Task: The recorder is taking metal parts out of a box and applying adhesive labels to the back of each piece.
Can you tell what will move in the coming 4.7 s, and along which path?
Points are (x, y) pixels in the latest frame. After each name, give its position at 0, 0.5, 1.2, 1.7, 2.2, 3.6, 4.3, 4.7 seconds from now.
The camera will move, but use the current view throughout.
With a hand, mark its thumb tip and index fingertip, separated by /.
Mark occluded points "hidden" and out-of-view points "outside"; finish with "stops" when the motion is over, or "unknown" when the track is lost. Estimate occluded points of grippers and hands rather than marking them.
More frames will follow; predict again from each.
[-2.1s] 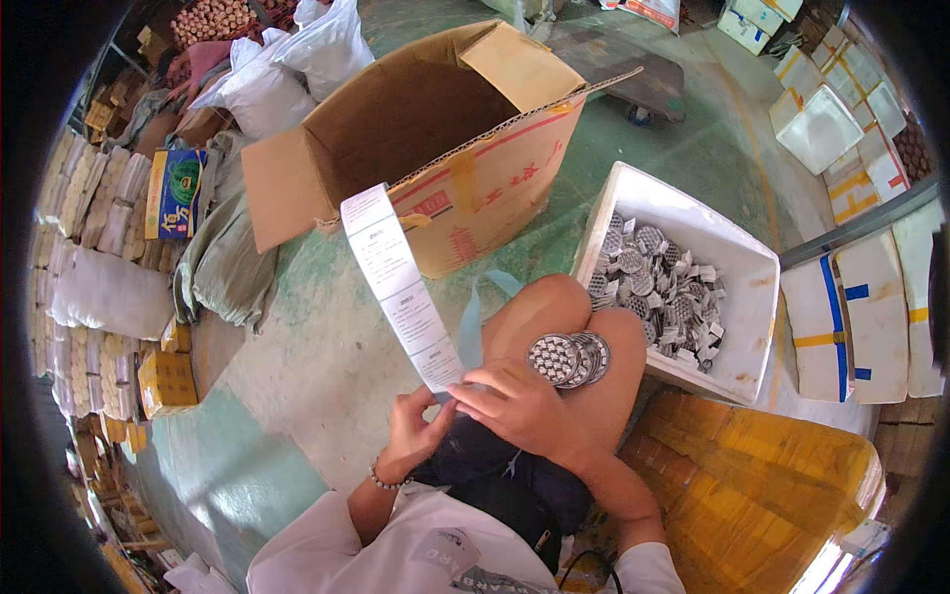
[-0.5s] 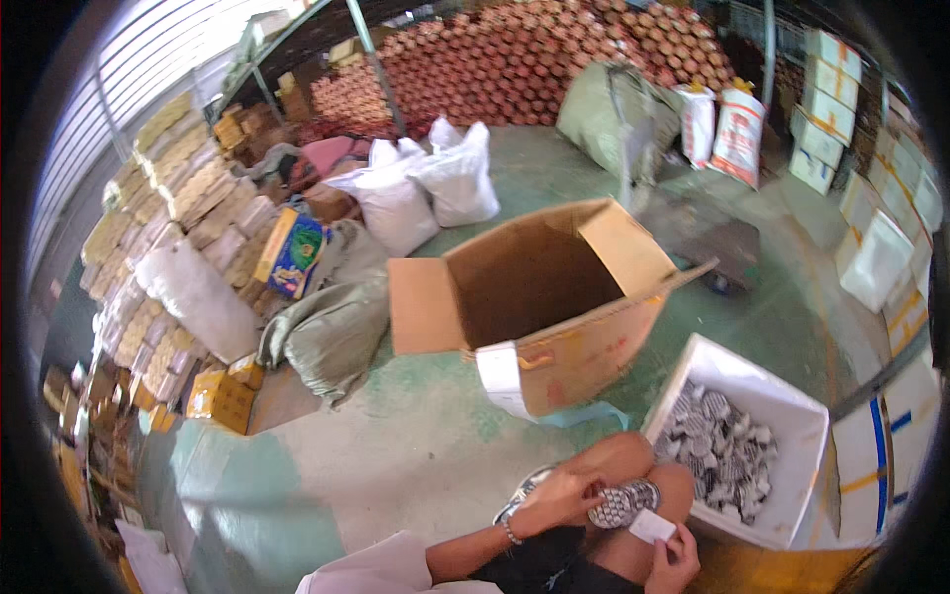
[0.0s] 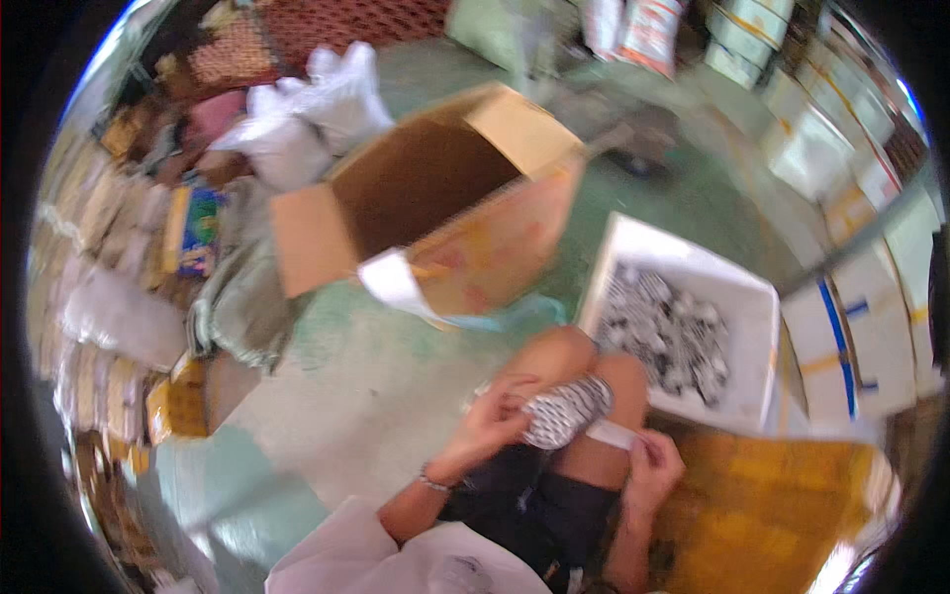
round perforated metal disc: (546, 420) (572, 456) (570, 462) (574, 470) (575, 490) (576, 481) (626, 425) hidden
white adhesive label: (612, 435) (586, 433) (577, 452) (588, 460) (591, 477) (576, 464) (636, 412) hidden
left hand: (533, 412)/(541, 394) (560, 433)/(562, 416) (552, 438)/(561, 428) (557, 445)/(567, 435) (565, 465)/(573, 459) (566, 460)/(573, 442) (515, 407)/(514, 403) (459, 326)/(451, 312)
right hand: (631, 440)/(637, 436) (603, 437)/(610, 428) (601, 452)/(609, 446) (603, 455)/(619, 454) (602, 456)/(606, 448) (578, 470)/(583, 456) (647, 415)/(649, 410) (681, 370)/(681, 372)

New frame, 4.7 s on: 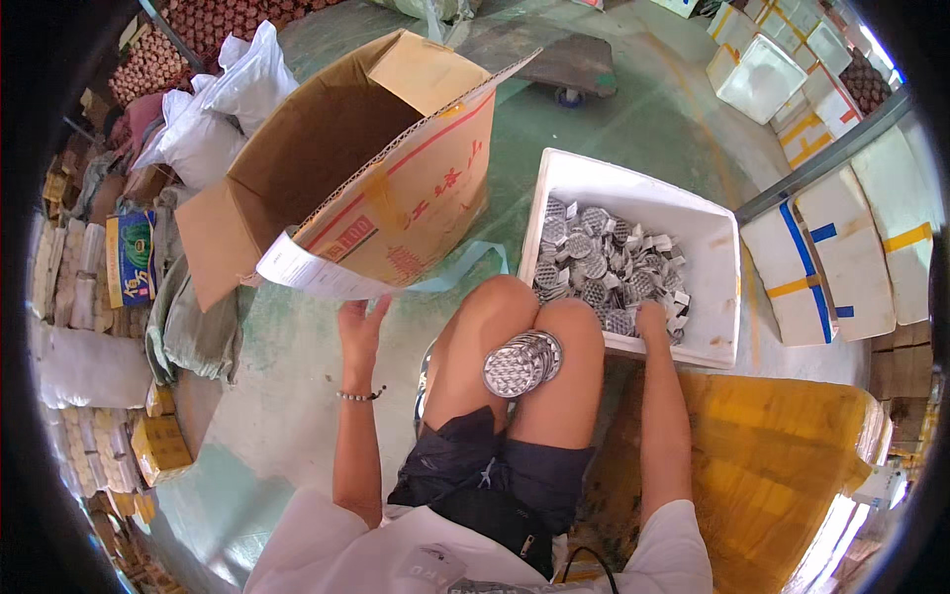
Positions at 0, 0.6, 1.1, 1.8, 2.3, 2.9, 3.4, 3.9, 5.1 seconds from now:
strip of white labels on blue backing: (309, 273) (323, 319) (354, 372) (311, 310) (297, 283) stops
round perforated metal disc: (512, 370) (512, 370) (512, 370) (512, 370) (512, 372) (515, 428) (517, 438) (519, 447) (526, 452)
white adhesive label: hidden (381, 380) (433, 430) (510, 420) (579, 385) (540, 402) (537, 403) (540, 412) (545, 430)
left hand: (388, 297)/(378, 284) (407, 408)/(406, 398) (451, 459)/(459, 442) (387, 419)/(376, 411) (506, 363)/(490, 349) (509, 407)/(524, 390) (519, 410)/(530, 401) (522, 419)/(534, 406) (507, 419)/(527, 403)
right hand: (640, 305)/(640, 307) (603, 284)/(603, 279) (473, 448)/(459, 430) (535, 425)/(536, 415) (586, 402)/(606, 388) (556, 411)/(573, 389) (552, 412)/(567, 390) (559, 410)/(571, 392) (572, 425)/(571, 423)

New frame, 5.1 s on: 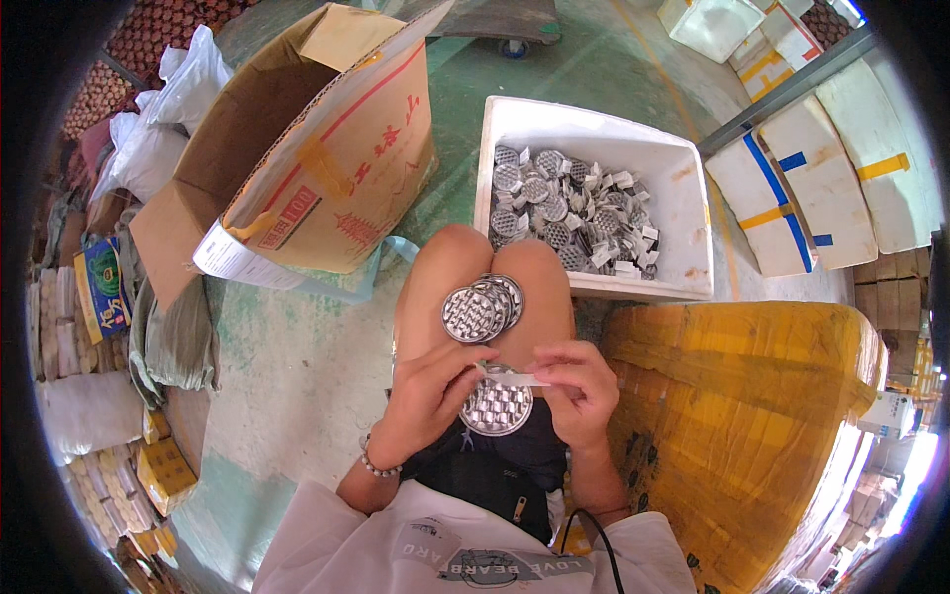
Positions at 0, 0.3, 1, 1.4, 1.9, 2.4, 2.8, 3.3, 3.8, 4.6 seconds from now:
round perforated metal disc: (496, 402) (498, 409) (495, 408) (487, 408) (491, 410) (495, 420) (492, 423) (486, 422) (483, 414) (511, 386)
white adhesive label: (514, 377) (496, 405) (503, 384) (505, 383) (511, 384) (516, 390) (510, 381) (504, 393) (485, 393) (500, 360)
left hand: (472, 370)/(489, 350) (493, 387)/(493, 360) (478, 389)/(482, 366) (474, 381)/(482, 365) (477, 377)/(486, 364) (486, 388)/(493, 375) (488, 394)/(492, 381) (485, 395)/(482, 380) (486, 386)/(490, 367) (484, 373)/(494, 349)
right hand: (542, 369)/(539, 366) (528, 388)/(528, 389) (535, 375)/(535, 374) (540, 374)/(537, 370) (524, 380)/(532, 368) (526, 375)/(535, 368) (510, 378)/(495, 363) (514, 388)/(506, 366) (494, 392)/(491, 377) (523, 357)/(520, 347)

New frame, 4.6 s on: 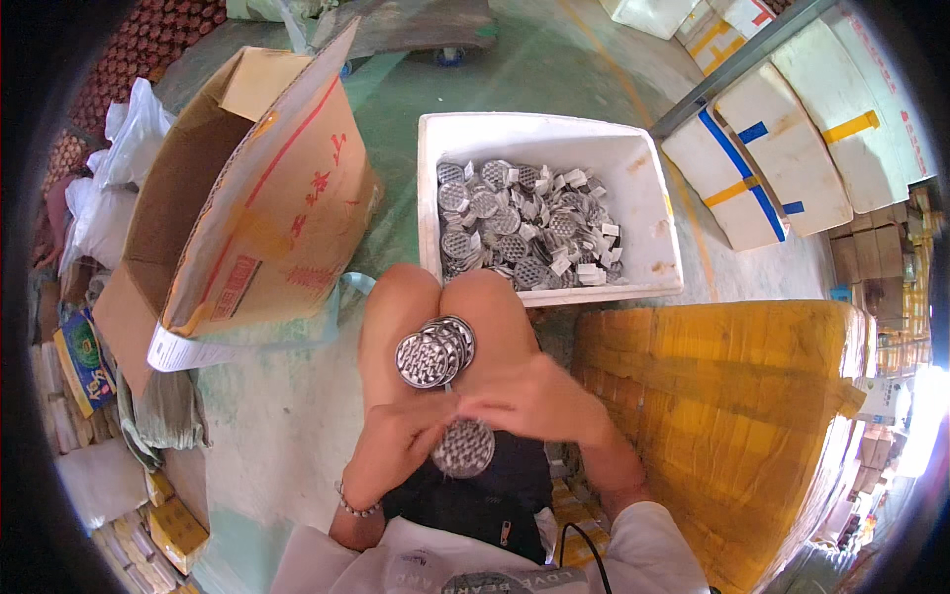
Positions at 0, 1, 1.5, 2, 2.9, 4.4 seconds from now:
strip of white labels on blue backing: (190, 352) (190, 352) (190, 352) (190, 352) (190, 352) (251, 410)
left hand: (445, 420)/(451, 396) (387, 340)/(394, 335) (385, 348)/(392, 343) (382, 349)/(391, 344) (302, 376)/(285, 370) (383, 470)/(381, 456)
right hand: (480, 402)/(475, 393) (552, 277)/(553, 268) (558, 292)/(560, 267) (537, 258)/(530, 246) (531, 269)/(519, 254) (382, 471)/(362, 467)

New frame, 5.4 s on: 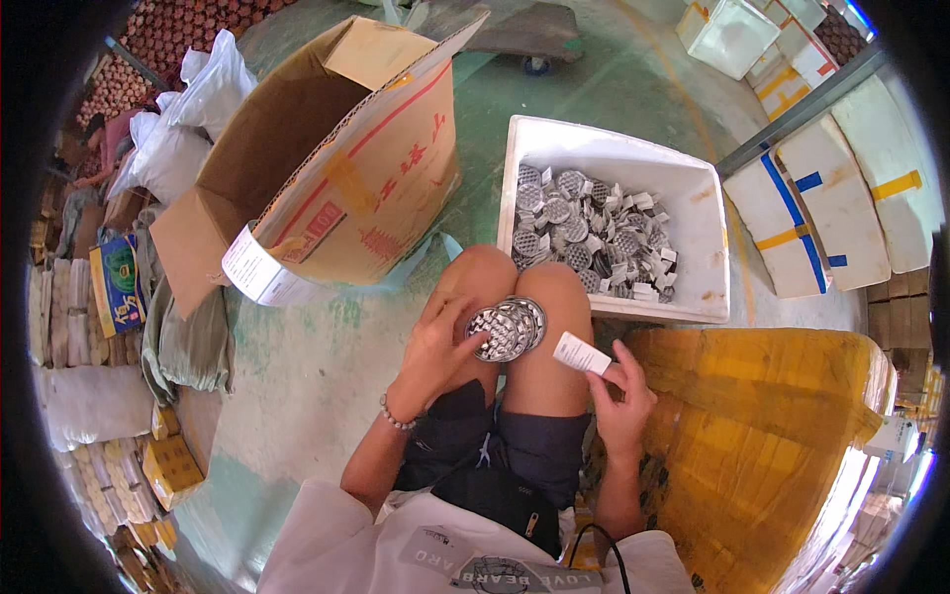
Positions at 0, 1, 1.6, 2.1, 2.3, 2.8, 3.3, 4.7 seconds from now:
round perforated metal disc: (496, 334) (511, 404) (518, 414) (521, 419) (519, 423) (525, 409) (523, 419) (500, 443)
white adhesive label: (582, 355) (544, 375) (541, 391) (545, 399) (543, 405) (551, 389) (545, 392) (520, 438)
left hand: (474, 325)/(470, 304) (506, 390)/(512, 359) (513, 382)/(524, 373) (513, 384)/(526, 377) (511, 393)/(524, 383) (524, 382)/(530, 368) (521, 388)/(527, 384) (494, 415)/(512, 397)
right hand: (592, 372)/(612, 344) (566, 381)/(579, 369) (557, 392)/(566, 387) (556, 390)/(567, 381) (560, 392)/(567, 385) (546, 386)/(563, 380) (541, 392)/(555, 381) (537, 443)/(546, 443)

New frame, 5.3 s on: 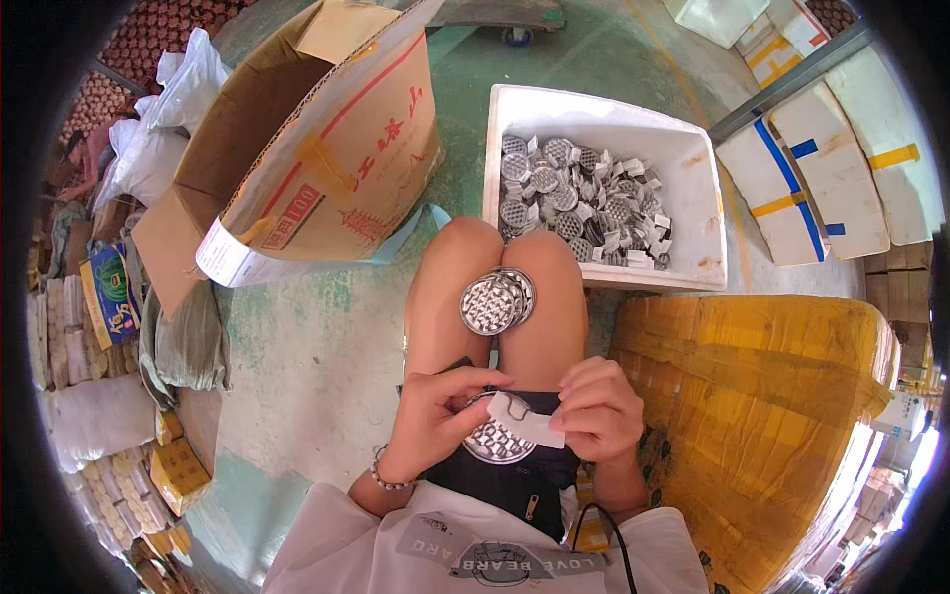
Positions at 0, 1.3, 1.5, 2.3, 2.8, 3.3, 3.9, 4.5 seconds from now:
strip of white labels on blue backing: (235, 263) (235, 263) (235, 263) (235, 263) (235, 263) (235, 263) (295, 304) (311, 308)
round perforated metal disc: (499, 429) (510, 438) (502, 433) (497, 416) (542, 283) hidden hidden hidden
white adhesive label: (525, 420) (535, 424) (522, 420) (499, 401) (574, 267) hidden hidden hidden
white adhesive label: hidden hidden hidden hidden hidden hidden (375, 363) (438, 381)
left hand: (492, 402)/(504, 379) (516, 413)/(519, 393) (502, 400)/(514, 382) (497, 392)/(516, 376) (458, 330)/(464, 303) (284, 279)/(262, 270) (422, 385)/(417, 366) (410, 391)/(410, 373)
right hand: (539, 419)/(550, 414) (511, 393)/(521, 377) (545, 394)/(567, 364) (524, 409)/(515, 386) (584, 275)/(582, 265) (592, 229)/(601, 223) (423, 378)/(400, 363) (465, 386)/(462, 375)

